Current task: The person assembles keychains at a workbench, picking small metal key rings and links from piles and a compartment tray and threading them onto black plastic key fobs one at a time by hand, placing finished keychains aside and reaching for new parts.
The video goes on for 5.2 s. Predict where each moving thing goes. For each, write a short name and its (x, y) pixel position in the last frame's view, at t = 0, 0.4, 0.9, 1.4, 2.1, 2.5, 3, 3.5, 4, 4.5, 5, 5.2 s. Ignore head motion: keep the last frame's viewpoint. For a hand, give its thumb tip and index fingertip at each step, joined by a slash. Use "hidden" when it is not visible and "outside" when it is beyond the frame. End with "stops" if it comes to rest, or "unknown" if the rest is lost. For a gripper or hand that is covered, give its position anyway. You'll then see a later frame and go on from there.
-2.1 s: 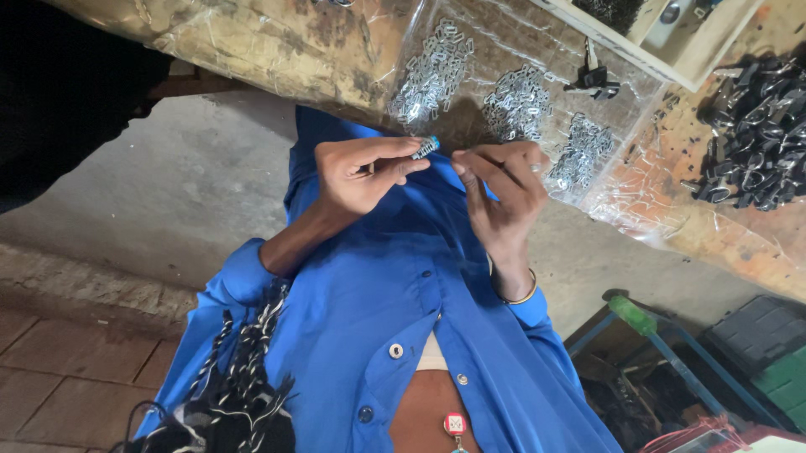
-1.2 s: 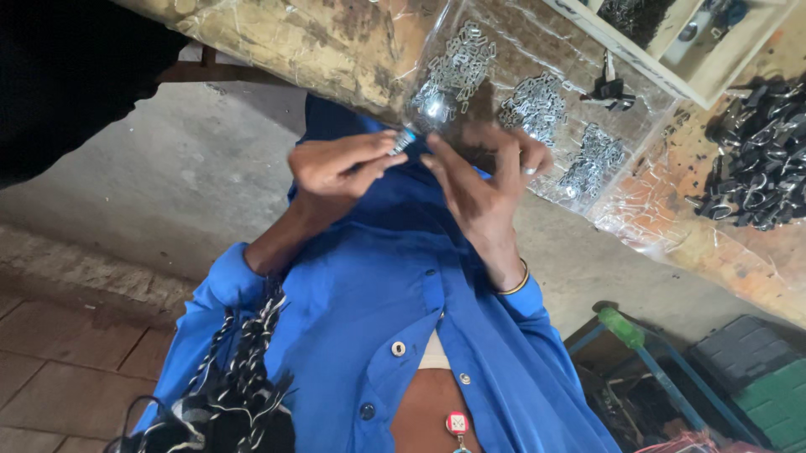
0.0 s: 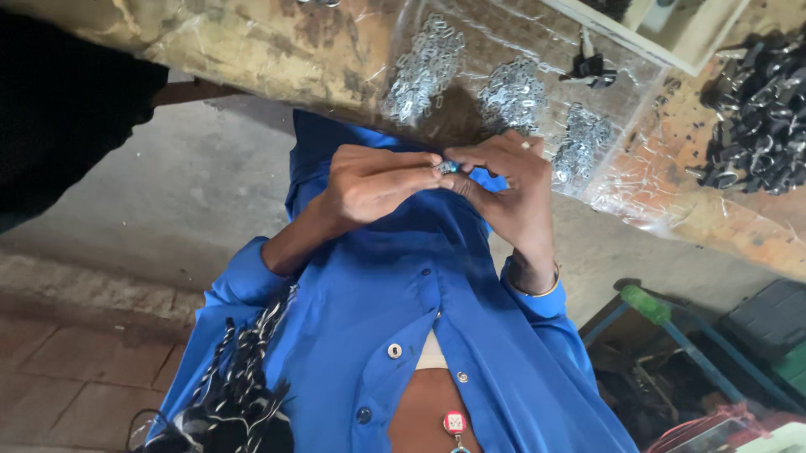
metal lock cylinder with blue end: (447, 167) (466, 185) (474, 166) (487, 168) hidden hidden hidden hidden hidden hidden hidden hidden
black-headed keys on a ring: (588, 68) (609, 68) (544, 157) (496, 171) hidden hidden hidden hidden hidden hidden hidden hidden
black-headed keys on a ring: hidden hidden hidden hidden hidden hidden (654, 136) (619, 68) (626, 58) stops
left hand: (430, 181)/(435, 171) (462, 191)/(468, 174) (470, 168)/(478, 151) (476, 179)/(485, 155) (492, 220)/(498, 185) (514, 149)/(529, 125) outside outside outside outside outside outside
right hand: (441, 183)/(455, 159) (605, 98)/(643, 77) (544, 166)/(559, 149) (501, 180)/(513, 162) outside (778, 148)/outside (735, 136)/(739, 118) (694, 65)/(710, 48) outside outside outside outside

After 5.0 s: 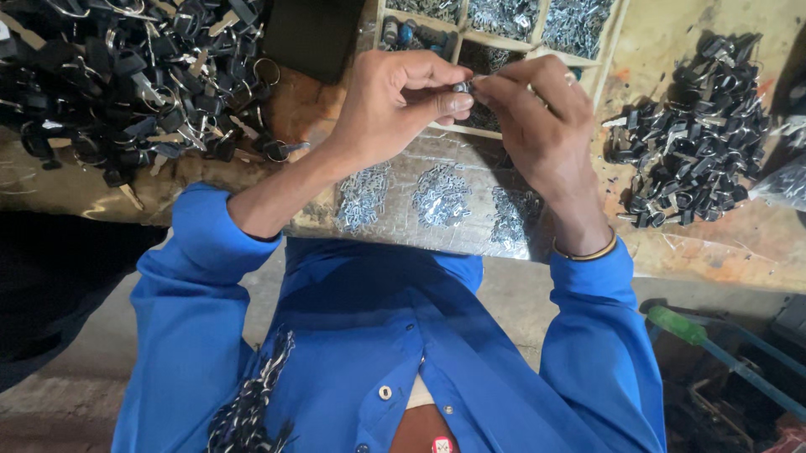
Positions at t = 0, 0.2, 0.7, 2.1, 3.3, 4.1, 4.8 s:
left hand: (464, 97)/(470, 78) (463, 104)/(467, 80) (460, 104)/(463, 84) (470, 96)/(470, 81) (461, 90)/(461, 64) (457, 91)/(452, 73) (453, 91)/(451, 73)
right hand: (489, 89)/(492, 83) (494, 88)/(505, 82) (469, 90)/(468, 82) (495, 92)/(493, 81) (487, 75)/(493, 78) (484, 71)/(494, 76) (478, 77)/(480, 73)

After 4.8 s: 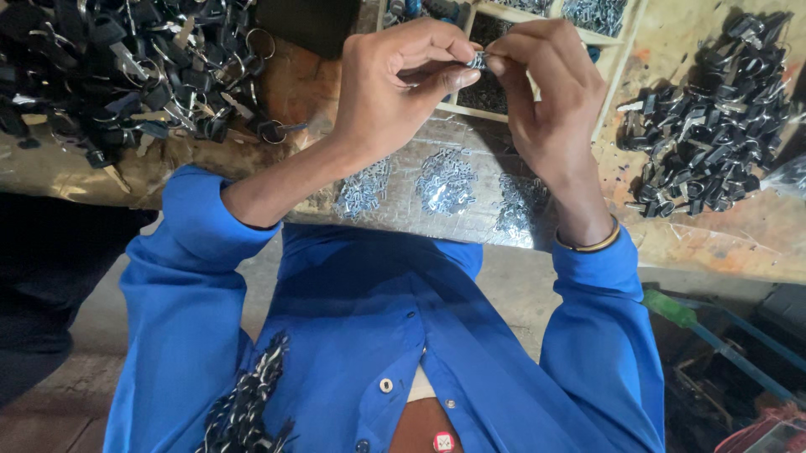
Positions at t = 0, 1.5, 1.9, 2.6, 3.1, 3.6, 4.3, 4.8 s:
metal lock cylinder with blue end: (476, 60) (475, 64) (481, 72) (434, 179) (325, 238) (374, 259) (385, 260) (393, 259)
left hand: (469, 71)/(468, 50) (463, 80)/(467, 59) (467, 83)/(465, 65) (417, 192)/(411, 176) (318, 252)/(305, 229) (365, 273)/(362, 256) (378, 272)/(374, 256) (388, 272)/(382, 258)
right hand: (498, 56)/(502, 51) (500, 85)/(494, 71) (550, 77)/(518, 38) (509, 218)/(521, 213) (361, 277)/(375, 236) (405, 266)/(405, 260) (421, 261)/(420, 254) (413, 268)/(411, 263)

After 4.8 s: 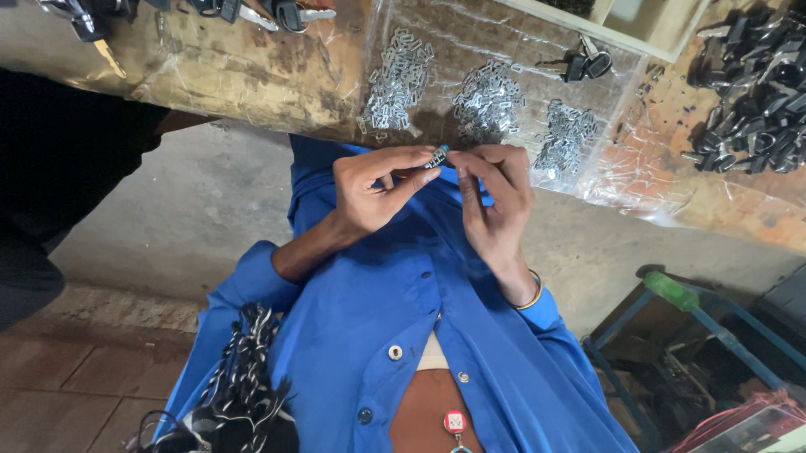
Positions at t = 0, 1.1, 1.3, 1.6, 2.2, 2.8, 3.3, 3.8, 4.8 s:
metal lock cylinder with blue end: (437, 157) (452, 159) (447, 156) (447, 156) (448, 159) (448, 162) (453, 161) (449, 158) (480, 198)
left hand: (429, 173)/(425, 153) (441, 174)/(438, 158) (436, 172)/(433, 156) (437, 172)/(435, 156) (436, 178)/(435, 161) (434, 178)/(433, 161) (437, 178)/(438, 161) (436, 174)/(436, 157) (466, 209)/(469, 194)
right hand: (460, 167)/(462, 156) (510, 189)/(513, 183) (508, 183)/(530, 175) (510, 188)/(517, 186) (457, 173)/(471, 167) (478, 178)/(484, 174) (458, 176)/(469, 166) (481, 180)/(489, 170) (495, 204)/(499, 187)

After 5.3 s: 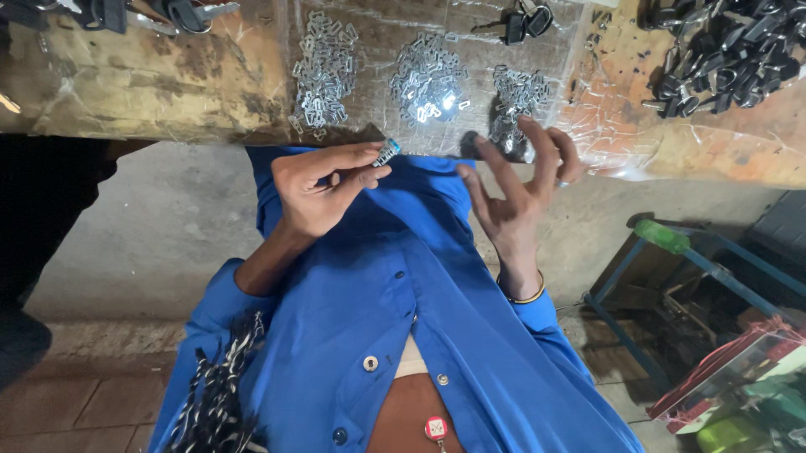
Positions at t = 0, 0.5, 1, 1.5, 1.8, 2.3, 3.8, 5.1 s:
metal lock cylinder with blue end: (387, 152) (376, 146) (368, 145) (303, 144) (304, 145) (336, 150) (355, 158) hidden
black-headed keys on a ring: (523, 24) (523, 24) (523, 24) (523, 24) (523, 24) (523, 24) (508, 123) hidden
left hand: (375, 170)/(370, 154) (367, 165)/(360, 149) (354, 163)/(351, 145) (298, 161)/(289, 148) (298, 166)/(286, 147) (323, 172)/(321, 160) (352, 165)/(341, 146) (378, 158)/(368, 128)
right hand: (463, 165)/(485, 144) (454, 169)/(458, 163) (381, 165)/(388, 151) (328, 166)/(318, 144) (333, 166)/(331, 159) (338, 172)/(347, 153) (492, 139)/(512, 121) (687, 60)/(703, 33)

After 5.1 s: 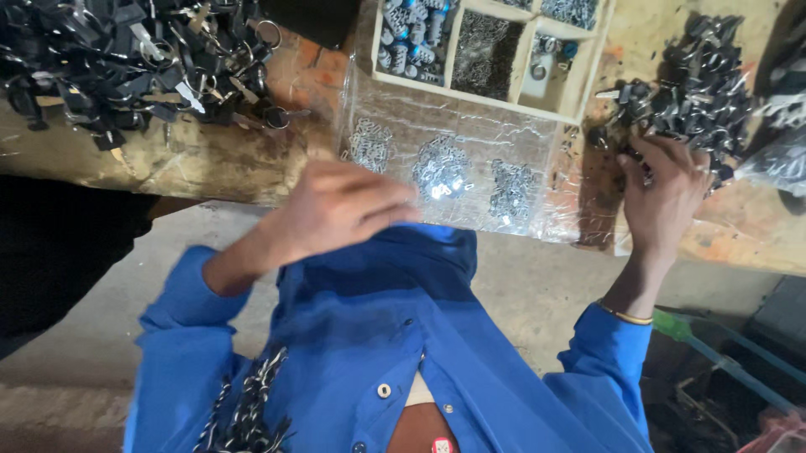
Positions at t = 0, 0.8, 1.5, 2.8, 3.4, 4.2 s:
metal lock cylinder with blue end: hidden hidden (505, 28) outside (494, 3) outside
black-headed keys on a ring: hidden (650, 177) (531, 129) (533, 102) stops
left hand: (415, 217)/(411, 197) (426, 29)/(419, 14) (496, 39)/(504, 11) (498, 11)/outside (495, 14)/outside (488, 13)/outside
right hand: (628, 164)/(635, 148) (632, 162)/(643, 163) (520, 137)/(519, 123) outside (511, 3)/outside (515, 12)/outside

